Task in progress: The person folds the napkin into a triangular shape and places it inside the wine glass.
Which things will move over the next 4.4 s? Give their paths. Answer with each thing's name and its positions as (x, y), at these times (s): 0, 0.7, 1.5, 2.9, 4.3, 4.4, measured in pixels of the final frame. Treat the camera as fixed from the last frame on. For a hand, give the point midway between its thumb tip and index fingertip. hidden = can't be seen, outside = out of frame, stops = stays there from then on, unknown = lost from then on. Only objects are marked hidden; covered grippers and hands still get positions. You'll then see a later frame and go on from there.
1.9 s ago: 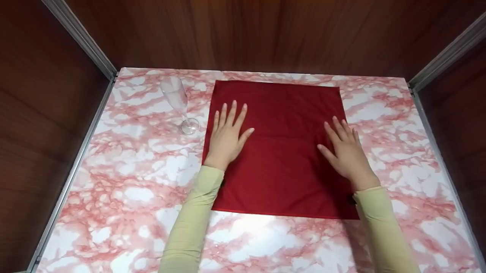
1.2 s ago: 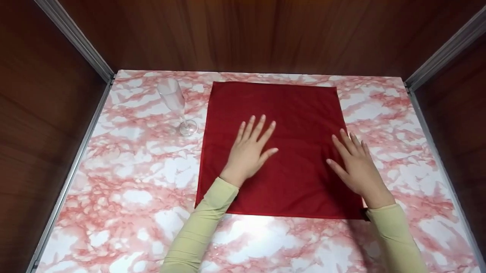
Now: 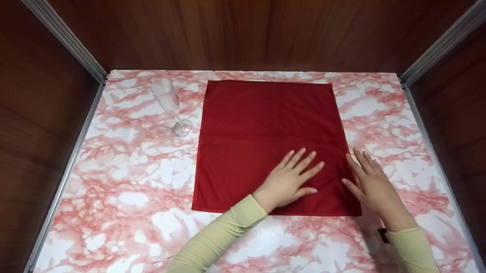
right hand: (348, 166) (351, 177) (349, 189) (350, 189) (358, 189) (358, 189)

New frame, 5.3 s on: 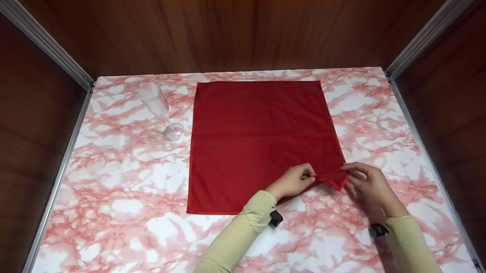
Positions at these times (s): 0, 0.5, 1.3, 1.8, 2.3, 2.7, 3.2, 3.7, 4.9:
left hand: (318, 177) (316, 176) (314, 176) (315, 175) (308, 164) (302, 156) (291, 149) (272, 140) (268, 146)
right hand: (346, 171) (347, 163) (338, 156) (331, 153) (325, 148) (320, 142) (319, 139) (316, 128) (324, 147)

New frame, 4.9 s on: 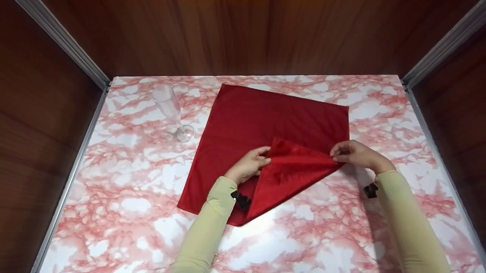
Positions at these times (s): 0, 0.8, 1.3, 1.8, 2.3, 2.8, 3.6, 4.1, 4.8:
red cloth napkin: (266, 148) (265, 147) (264, 146) (264, 146) (264, 146) (263, 144) (258, 139) (261, 141) (268, 161)
left hand: (277, 152) (272, 146) (270, 145) (271, 146) (265, 144) (255, 140) (237, 116) (238, 119) (253, 133)
right hand: (335, 156) (319, 146) (303, 143) (291, 141) (292, 135) (289, 125) (268, 105) (274, 109) (293, 133)

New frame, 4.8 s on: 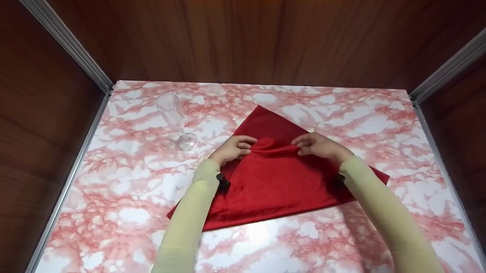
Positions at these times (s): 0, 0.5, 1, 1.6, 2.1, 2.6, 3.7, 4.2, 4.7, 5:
red cloth napkin: (272, 174) (272, 174) (271, 171) (270, 166) (269, 164) (268, 164) (268, 163) (267, 163) (267, 164) (269, 167)
left hand: (258, 144) (258, 145) (258, 135) (251, 122) (249, 116) (248, 117) (243, 117) (236, 129) (231, 137) (233, 141)
right hand: (298, 146) (292, 143) (287, 128) (284, 113) (283, 109) (282, 110) (288, 113) (299, 119) (305, 124) (307, 129)

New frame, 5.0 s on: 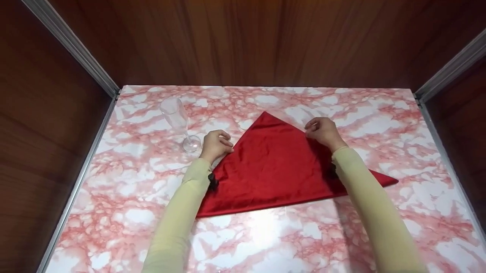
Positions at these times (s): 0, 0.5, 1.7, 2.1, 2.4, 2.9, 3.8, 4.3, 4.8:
red cloth napkin: (272, 168) (278, 173) (283, 162) stops
left hand: (236, 143) (242, 144) (245, 131) (242, 132) (237, 138) (233, 141) (248, 155) (260, 168) (286, 208)
right hand: (310, 130) (318, 139) (322, 132) (326, 134) (331, 138) (332, 140) (316, 170) (298, 197) (291, 207)

